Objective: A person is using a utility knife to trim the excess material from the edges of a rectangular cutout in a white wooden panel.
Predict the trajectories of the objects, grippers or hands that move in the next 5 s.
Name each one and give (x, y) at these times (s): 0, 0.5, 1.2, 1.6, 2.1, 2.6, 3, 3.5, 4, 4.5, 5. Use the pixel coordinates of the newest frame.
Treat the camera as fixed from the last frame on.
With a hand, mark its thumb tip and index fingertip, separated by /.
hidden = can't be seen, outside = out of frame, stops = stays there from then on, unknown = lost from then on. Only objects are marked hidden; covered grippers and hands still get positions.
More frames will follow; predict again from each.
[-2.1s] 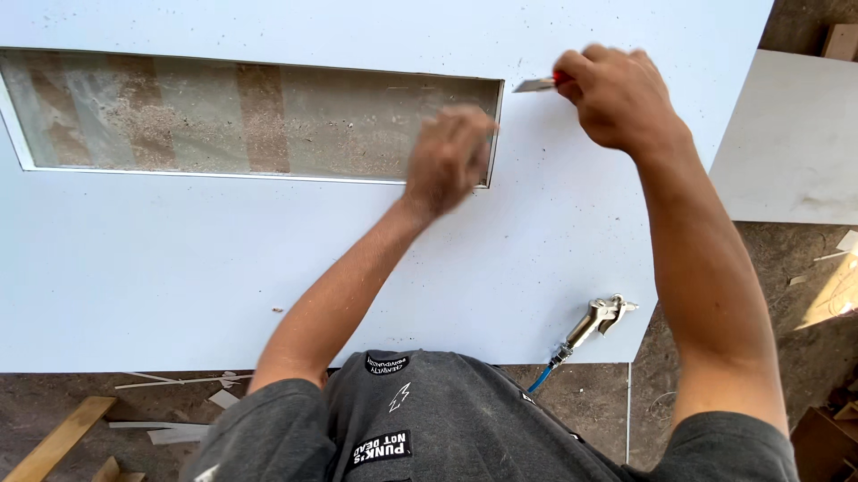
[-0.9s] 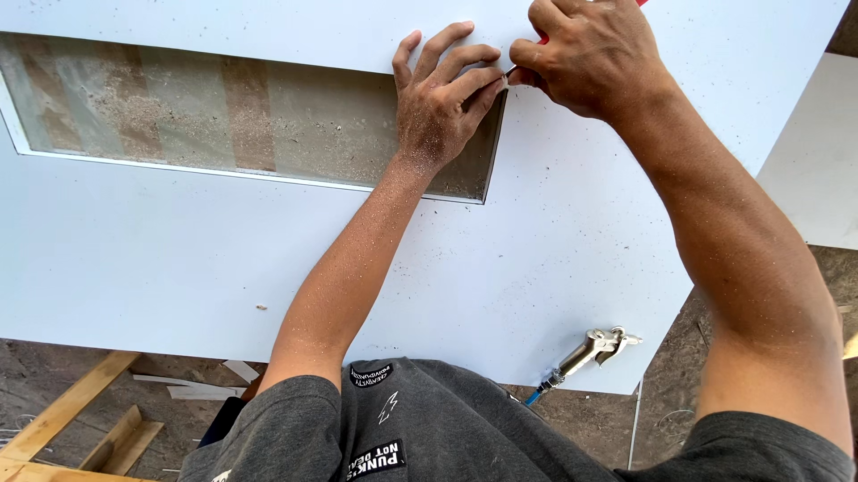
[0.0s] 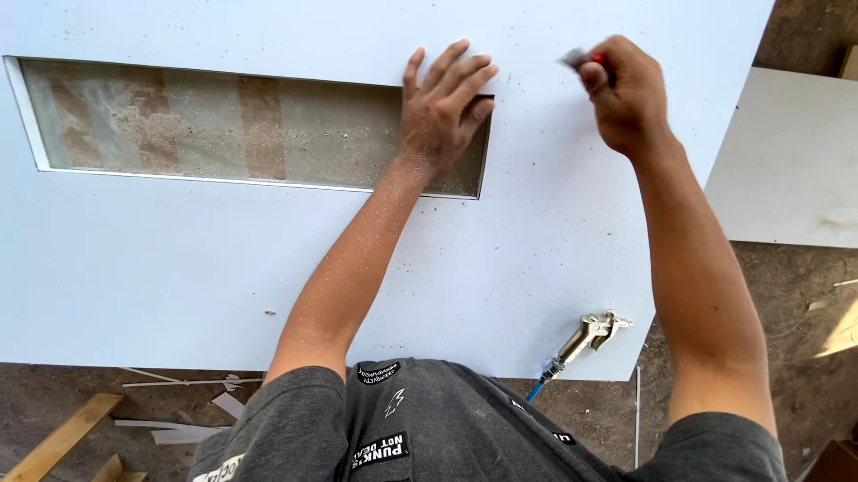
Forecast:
red utility knife: (597, 60) (559, 112) (561, 83) (549, 51) (584, 66) (539, 249) (466, 344) (316, 325) (37, 307) outside outside
left hand: (494, 103)/(495, 74) (490, 251)/(484, 250) (486, 251)/(473, 253) (473, 233)/(467, 240) (506, 80)/(507, 24) (443, 305)/(448, 270) (199, 371)/(168, 364) (6, 344)/(40, 337) (37, 177)/(29, 165) outside outside
right hand: (579, 62)/(587, 75) (497, 116)/(532, 96) (499, 99)/(539, 85) (495, 82)/(526, 58) (573, 62)/(582, 75) (529, 242)/(517, 239) (456, 328)/(445, 322) (303, 321)/(304, 294) (48, 298)/(28, 262) outside outside

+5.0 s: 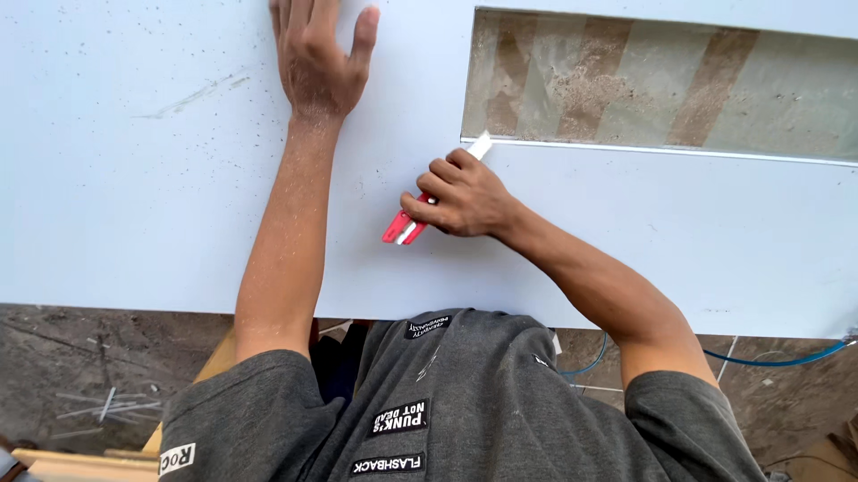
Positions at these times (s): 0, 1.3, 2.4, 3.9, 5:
red utility knife: (434, 191) (434, 197) (440, 193) (570, 98) (405, 120)
left hand: (369, 24)/(361, 17) (418, 243)/(419, 197) (428, 241)/(428, 198) (481, 179)/(469, 151) (360, 171)/(368, 158)
right hand: (412, 196)/(412, 198) (409, 201)/(424, 200) (413, 202)/(430, 201) (570, 98)/(571, 67) (385, 119)/(411, 126)

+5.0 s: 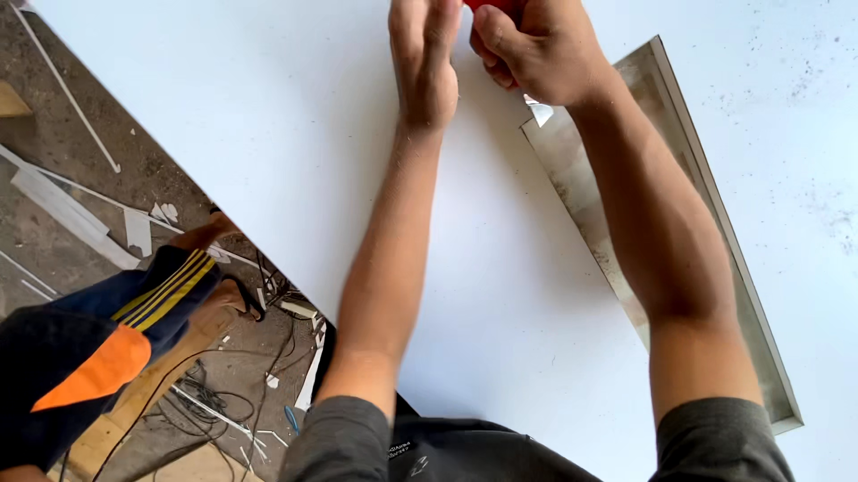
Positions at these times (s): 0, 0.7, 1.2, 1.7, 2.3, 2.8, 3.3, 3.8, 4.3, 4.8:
red utility knife: (507, 40) (489, 7) (463, 10) (480, 11) (458, 20) (488, 16) (628, 27) (474, 191) (442, 148) (443, 145)
left hand: outside/(454, 10) outside outside outside (443, 6)/outside (437, 11)/outside (515, 37)/outside outside outside outside
right hand: (491, 15)/(506, 52) (484, 21)/(479, 7) (468, 24)/(469, 7) (480, 28)/(474, 10) (467, 44)/outside (489, 13)/(500, 18) outside (448, 176)/(466, 195) (423, 137)/(433, 145) (421, 144)/(434, 143)

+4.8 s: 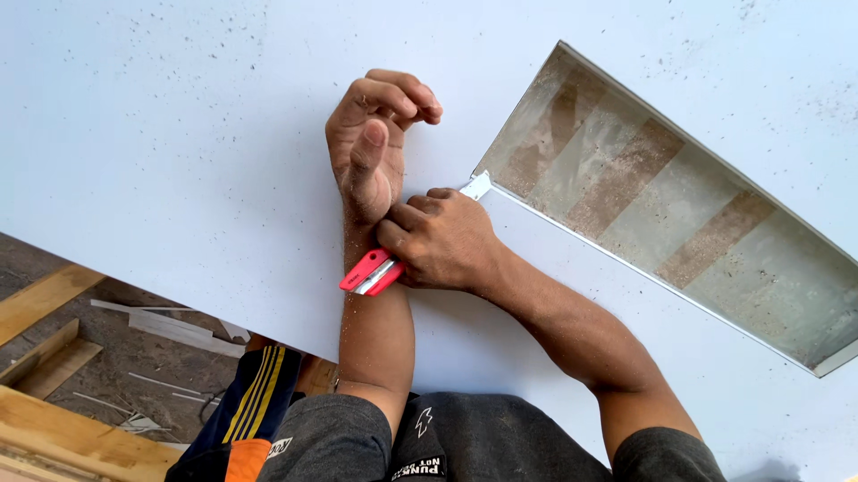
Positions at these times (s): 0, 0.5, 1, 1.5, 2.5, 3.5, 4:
red utility knife: (413, 236) (413, 236) (416, 234) (412, 227) (586, 388) (655, 229) (546, 354)
left hand: (380, 124)/(410, 119) (380, 122)/(409, 121) (376, 116)/(405, 115) (377, 115)/(403, 117) (477, 142)/(494, 98) (571, 1)/outside unknown
right hand: (395, 242)/(404, 239) (393, 242)/(399, 236) (396, 243)/(404, 238) (391, 234)/(403, 232) (580, 350)/(577, 367) (638, 206)/(642, 228) (538, 356)/(553, 349)

